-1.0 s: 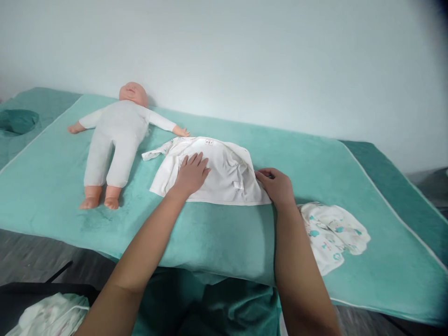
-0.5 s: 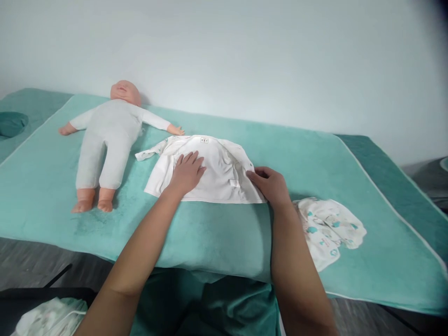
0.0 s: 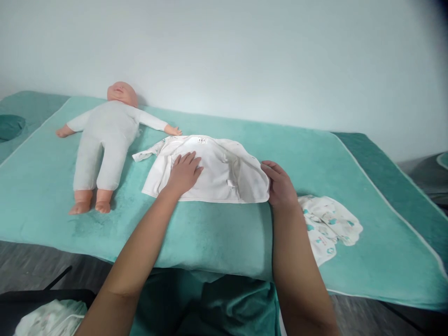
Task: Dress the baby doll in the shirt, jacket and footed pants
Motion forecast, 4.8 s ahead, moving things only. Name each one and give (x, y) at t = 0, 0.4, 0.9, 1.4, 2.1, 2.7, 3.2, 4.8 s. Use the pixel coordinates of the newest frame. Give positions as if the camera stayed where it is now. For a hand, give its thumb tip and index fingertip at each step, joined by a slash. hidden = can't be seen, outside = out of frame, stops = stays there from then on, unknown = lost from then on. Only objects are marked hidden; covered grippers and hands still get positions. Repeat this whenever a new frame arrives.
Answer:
white printed baby jacket: (206, 171) (207, 170) (205, 166) (200, 168) (197, 168) (195, 168) (198, 167) (209, 176)
left hand: (201, 168)/(201, 159) (201, 168)/(201, 159) (224, 181)/(225, 174) (248, 176)/(238, 175) (238, 178)/(241, 175) (236, 180)/(237, 175) (240, 180)/(236, 170) (185, 172)/(194, 162)
right hand: (260, 166)/(263, 164) (267, 159)/(275, 158) (270, 160)/(270, 161) (254, 166)/(254, 164) (247, 172)/(243, 165) (242, 182)/(242, 173) (268, 153)/(267, 150) (205, 147)/(205, 140)

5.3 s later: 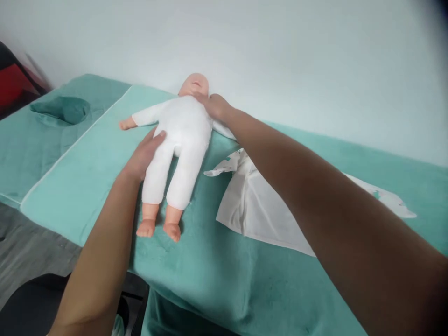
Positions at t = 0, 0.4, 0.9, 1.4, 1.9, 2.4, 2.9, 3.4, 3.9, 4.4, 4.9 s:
baby doll with white cloth body: (182, 133) (229, 139) (331, 208) (318, 212) (338, 214) (349, 220) (333, 217) (336, 208) (350, 209) (345, 207) (350, 209)
white printed baby jacket: (270, 207) (270, 207) (270, 207) (241, 209) (252, 197) (252, 199) (249, 193) (255, 195) (261, 198) (261, 183) (264, 181)
left hand: (168, 133)/(167, 126) (209, 145)/(195, 115) (318, 217)/(282, 181) (268, 179)/(264, 176) (247, 169)/(247, 162) (241, 159)/(245, 155) (292, 175)/(290, 172) (268, 173)/(262, 175) (290, 161)/(282, 166) (296, 151)/(293, 151) (311, 146)/(307, 151)

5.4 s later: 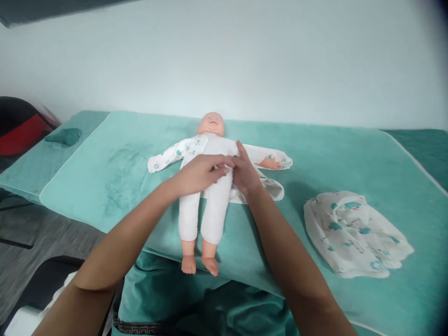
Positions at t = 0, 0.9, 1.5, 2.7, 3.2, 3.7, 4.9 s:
baby doll with white cloth body: (209, 166) (210, 170) (210, 166) (206, 168) (206, 166) (210, 166) (192, 165)
white printed baby jacket: (196, 151) (197, 169) (195, 164) (194, 166) (198, 163) (204, 167) (225, 176)
left hand: (221, 165)/(229, 167) (180, 183)/(184, 177) (150, 156)/(149, 144) (174, 200)/(176, 199) (200, 151)/(202, 151) (217, 142)/(222, 140) (226, 138)/(237, 134)
right hand: (228, 156)/(236, 142) (227, 157)/(237, 143) (230, 157)/(241, 142) (226, 158)/(239, 141) (225, 157)/(237, 142) (231, 158)/(234, 144) (250, 159)/(250, 165)

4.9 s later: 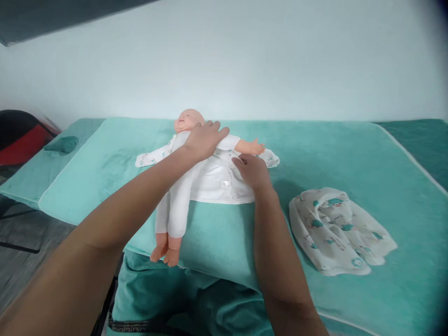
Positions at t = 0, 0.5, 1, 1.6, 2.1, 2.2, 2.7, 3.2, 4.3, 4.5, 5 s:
baby doll with white cloth body: (181, 168) (177, 168) (189, 170) (187, 173) (189, 174) (189, 174) (189, 174) (189, 174) (189, 176) (188, 176) (193, 161)
white printed baby jacket: (214, 177) (214, 173) (214, 173) (190, 169) (189, 171) (189, 171) (187, 170) (186, 171) (182, 169) (184, 168) (190, 153)
left hand: (210, 140)/(221, 136) (201, 148)/(209, 144) (223, 145)/(229, 138) (186, 143)/(184, 144) (185, 154)/(180, 159) (185, 156)/(180, 158) (183, 158)/(187, 156) (186, 139)/(189, 142) (163, 178)/(169, 176) (171, 191)/(169, 175) (174, 172)/(174, 161)
right hand: (236, 160)/(237, 166) (266, 139)/(251, 147) (220, 159)/(218, 143) (202, 175)/(195, 166) (208, 164)/(206, 156) (205, 166)/(202, 157) (210, 161)/(208, 157) (186, 143)/(195, 147) (203, 174)/(207, 164) (201, 192)/(207, 178) (202, 178)/(210, 166)

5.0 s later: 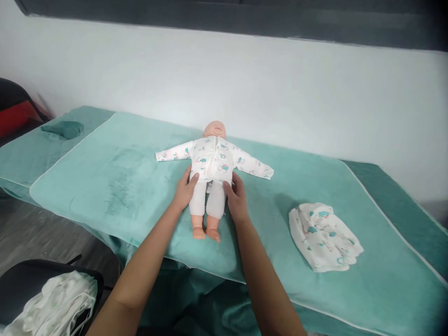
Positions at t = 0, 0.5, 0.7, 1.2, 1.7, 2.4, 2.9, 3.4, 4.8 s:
white printed footed pants: (324, 237) (324, 237) (324, 237) (321, 228) (223, 211) (167, 258) (202, 273) (183, 264) (194, 258)
left hand: (198, 173)/(195, 163) (175, 168)/(175, 160) (165, 165)/(163, 154) (160, 167)/(161, 159) (174, 202)/(181, 197) (151, 243)/(164, 244) (178, 291)/(184, 296) (204, 253)/(203, 211) (198, 248)/(203, 237)
right hand: (226, 181)/(230, 173) (239, 200)/(242, 195) (258, 220)/(263, 212) (303, 235)/(311, 229) (231, 221)/(232, 218) (178, 261)/(183, 255) (221, 244)/(220, 244) (202, 237)/(193, 236) (205, 238)/(202, 227)

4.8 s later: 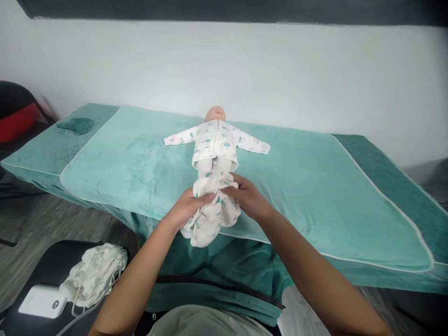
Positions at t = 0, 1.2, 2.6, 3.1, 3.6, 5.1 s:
white printed footed pants: (211, 207) (218, 209) (217, 175) (217, 168) (219, 173) (222, 188)
left hand: (215, 197)/(216, 193) (217, 195)/(218, 191) (220, 152)/(216, 150) (216, 145)/(214, 151) (221, 151)/(218, 156) (214, 182)/(212, 178)
right hand: (219, 188)/(216, 184) (232, 195)/(231, 198) (217, 158)/(218, 157) (220, 149)/(223, 155) (222, 149)/(216, 152) (215, 172)/(211, 173)

